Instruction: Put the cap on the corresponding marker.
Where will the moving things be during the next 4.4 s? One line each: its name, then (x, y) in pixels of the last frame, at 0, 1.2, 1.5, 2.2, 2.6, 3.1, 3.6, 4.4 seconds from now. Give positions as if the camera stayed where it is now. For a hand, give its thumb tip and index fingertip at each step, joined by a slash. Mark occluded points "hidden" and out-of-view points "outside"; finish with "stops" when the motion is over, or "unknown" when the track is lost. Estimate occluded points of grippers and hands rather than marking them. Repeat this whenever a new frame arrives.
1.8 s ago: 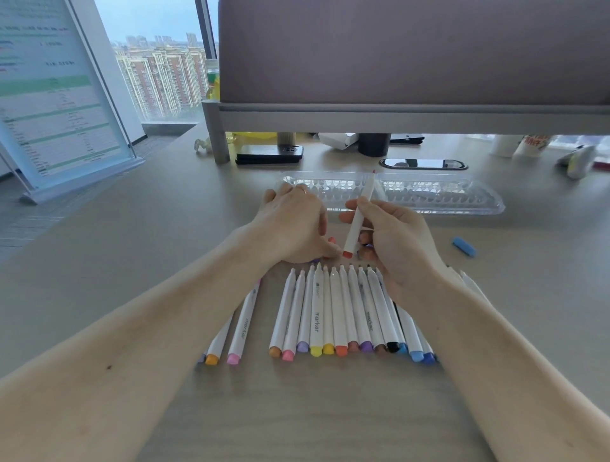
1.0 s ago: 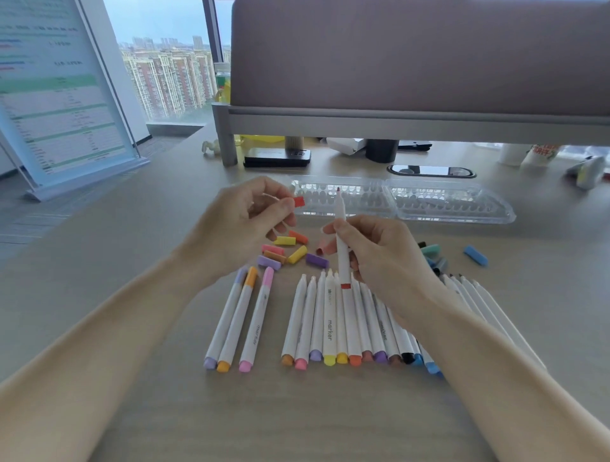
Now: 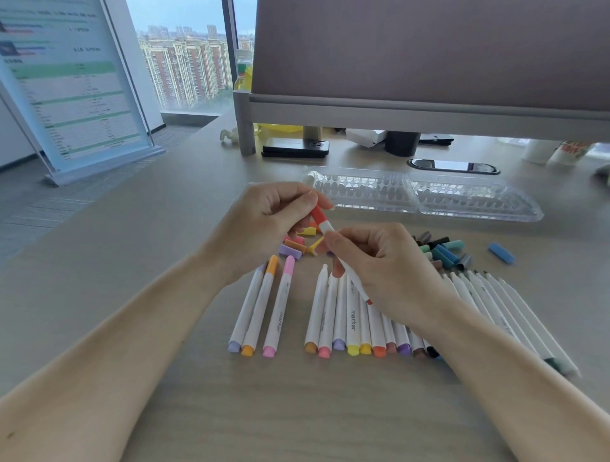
white marker with red end: (345, 262) (291, 317) (285, 318) stops
red cap: (317, 214) (302, 271) hidden hidden hidden (300, 268) stops
white marker with tan end: (317, 309) (317, 309) (313, 310) (307, 307) (305, 302) (342, 252) (362, 230) (361, 239)
left hand: (306, 197)/(325, 208) (327, 248)/(310, 250) (332, 270)/(308, 274) (330, 267)/(299, 275) (334, 261)/(304, 275) (339, 204)/(334, 227) (287, 213)/(291, 216) (312, 216)/(308, 218)
right hand: (331, 228)/(319, 257) (349, 212)/(330, 236) (351, 208)/(332, 233) (375, 195)/(350, 220) (379, 195)/(352, 220) (340, 220)/(324, 225) (363, 210)/(353, 211) (358, 212)/(348, 215)

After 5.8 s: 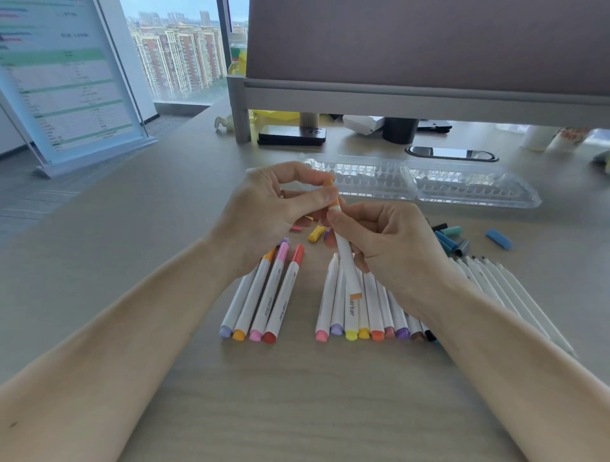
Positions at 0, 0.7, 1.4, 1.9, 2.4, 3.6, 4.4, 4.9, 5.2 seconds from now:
white marker with tan end: (345, 252) (297, 301) stops
tan cap: (330, 188) (309, 255) stops
white marker with coral pink end: (328, 297) (328, 297) (317, 296) (334, 230) (357, 221) (356, 222) (348, 236) (343, 249) (344, 251)
coral pink cap: (296, 229) (296, 229) (296, 229) (296, 229) (296, 229) (292, 227) (316, 188) (319, 188) (324, 201)
left hand: (328, 193)/(331, 184) (341, 238)/(325, 236) (338, 258)/(311, 270) (337, 186)/(341, 211) (301, 179)/(301, 185) (299, 227)/(290, 227) (305, 187)/(313, 195) (304, 179)/(322, 191) (317, 183)/(332, 196)
right hand: (335, 209)/(324, 223) (367, 179)/(347, 209) (371, 178)/(348, 209) (342, 192)/(328, 217) (357, 204)/(343, 209) (363, 198)/(341, 214) (344, 202)/(325, 226) (329, 211)/(312, 235) (328, 210)/(312, 237)

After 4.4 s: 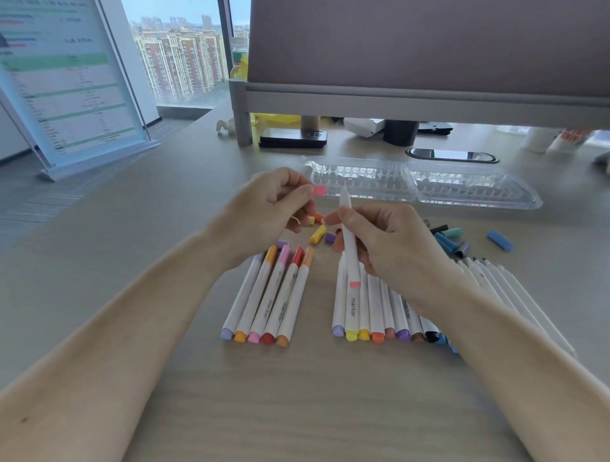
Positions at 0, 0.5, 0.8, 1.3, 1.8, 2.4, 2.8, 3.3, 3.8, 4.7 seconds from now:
white marker with coral pink end: (349, 238) (344, 251) (345, 253) (343, 246) (307, 297) stops
coral pink cap: (317, 191) (320, 191) (325, 203) (318, 207) (317, 254) stops
white marker with lavender end: (340, 294) (340, 294) (340, 294) (340, 294) (337, 295) (335, 282) (337, 260) (321, 256) (330, 255) (327, 281)
lavender cap: (281, 244) (281, 244) (281, 244) (281, 244) (281, 244) (281, 244) (291, 240) (295, 185) (313, 196) (335, 221)
left hand: (306, 189)/(314, 197) (305, 182)/(323, 193) (318, 186)/(333, 199) (317, 188)/(321, 215) (328, 210)/(325, 222) (280, 233)/(280, 235) (299, 236)/(285, 240) (298, 171)/(307, 168) (315, 179)/(318, 184) (348, 221)/(338, 222)
right hand: (345, 205)/(326, 228) (330, 213)/(313, 238) (329, 212)/(313, 240) (337, 206)/(321, 245) (318, 266)/(346, 271) (319, 247)/(345, 268) (332, 228)/(340, 256) (318, 231)/(318, 245) (318, 223)/(317, 244) (340, 251)/(359, 267)

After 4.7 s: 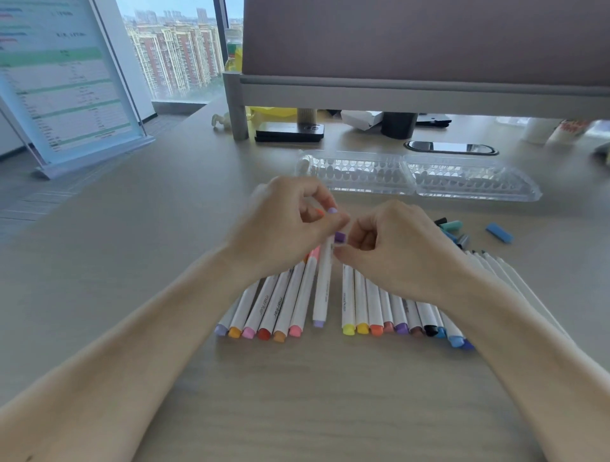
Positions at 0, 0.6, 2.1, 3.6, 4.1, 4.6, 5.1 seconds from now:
white marker with lavender end: (324, 276) (313, 291) stops
lavender cap: (332, 214) (320, 247) stops
white marker with lemon yellow end: (348, 291) (343, 291) (330, 250) (328, 291) stops
lemon yellow cap: (302, 214) (302, 214) (312, 168) (332, 250) stops
white marker with golden yellow end: (360, 295) (360, 295) (360, 295) (353, 290) (356, 277) (349, 243) (347, 234)
golden yellow cap: (313, 231) (313, 231) (313, 231) hidden (317, 228) (318, 225) (312, 187)
left hand: (345, 215)/(335, 216) (291, 193)/(297, 195) (309, 172)/(326, 157) (345, 227)/(337, 226) (317, 216)/(310, 217) (321, 221)/(311, 222) (301, 188)/(306, 190)
right hand: (337, 245)/(357, 262) (323, 261)/(347, 263) (324, 227)/(324, 242) (341, 259)/(362, 267) (337, 243)/(364, 265) (347, 209)/(350, 241) (341, 215)/(333, 224)

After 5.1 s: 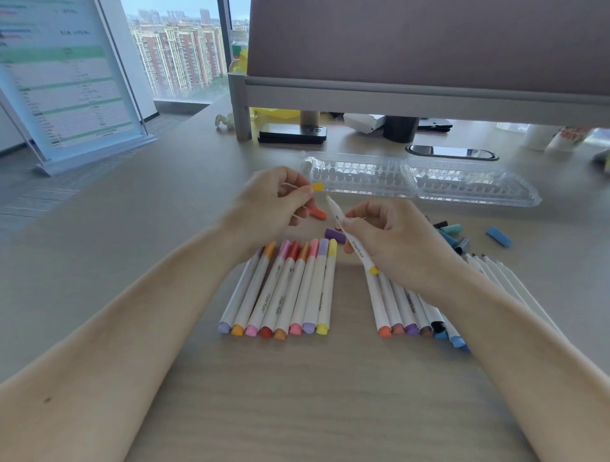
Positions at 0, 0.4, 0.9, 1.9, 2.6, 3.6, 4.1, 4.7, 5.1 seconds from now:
white marker with golden yellow end: (351, 234) (351, 235) (348, 238) (353, 234) (341, 289) stops
golden yellow cap: (316, 188) (316, 187) (314, 197) (330, 178) (349, 236) (344, 247) stops
white marker with bright orange end: (376, 299) (376, 299) (376, 299) (376, 299) (376, 299) (374, 243) (372, 233) (360, 240) (357, 238)
bright orange cap: (317, 213) (317, 213) (317, 213) (317, 213) (317, 213) (317, 213) (322, 214) (325, 171) (338, 177)
left hand: (305, 189)/(310, 191) (300, 179)/(315, 186) (305, 178)/(320, 198) (332, 173)/(330, 170) (362, 240)/(356, 233) (314, 207)/(324, 213) (323, 210)/(328, 200) (323, 160)/(332, 151) (334, 161)/(341, 158)
right hand: (344, 216)/(336, 225) (346, 214)/(338, 222) (330, 219)/(328, 231) (337, 205)/(334, 223) (357, 252)/(377, 264) (375, 211)/(379, 243) (372, 208)/(369, 220) (351, 212)/(347, 224) (348, 210)/(342, 224)

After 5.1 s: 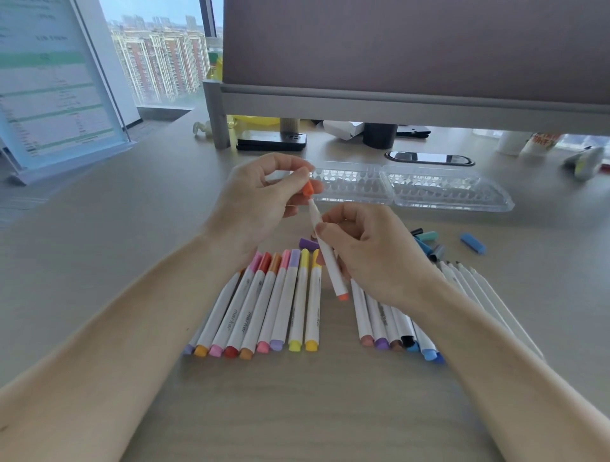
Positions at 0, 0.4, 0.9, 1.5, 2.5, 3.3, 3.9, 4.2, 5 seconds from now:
white marker with bright orange end: (327, 251) (334, 247) (337, 264) (326, 301) stops
bright orange cap: (307, 188) (324, 197) (324, 218) (330, 259) (330, 259) (330, 259) (330, 259) (330, 259) hidden
white marker with dusty rose end: (360, 309) (360, 309) (360, 309) (355, 303) (340, 251) (335, 257) (342, 252) (343, 255) (336, 303)
dusty rose cap: (316, 234) (316, 234) (316, 234) (316, 234) (289, 234) (317, 201) (324, 197) (328, 199) (337, 241)
left hand: (304, 171)/(311, 168) (320, 184)/(331, 179) (330, 204)/(329, 203) (303, 208)/(308, 214) (291, 225)/(306, 218) (309, 194)/(316, 186) (313, 194)/(322, 184) (319, 195)/(326, 185) (361, 239)/(349, 233)
right hand: (318, 221)/(313, 235) (325, 210)/(315, 231) (344, 211)/(334, 241) (336, 271)/(365, 282) (336, 219)/(334, 234) (322, 221)/(321, 241) (327, 209)/(330, 236) (329, 210)/(334, 237) (347, 259)/(376, 274)

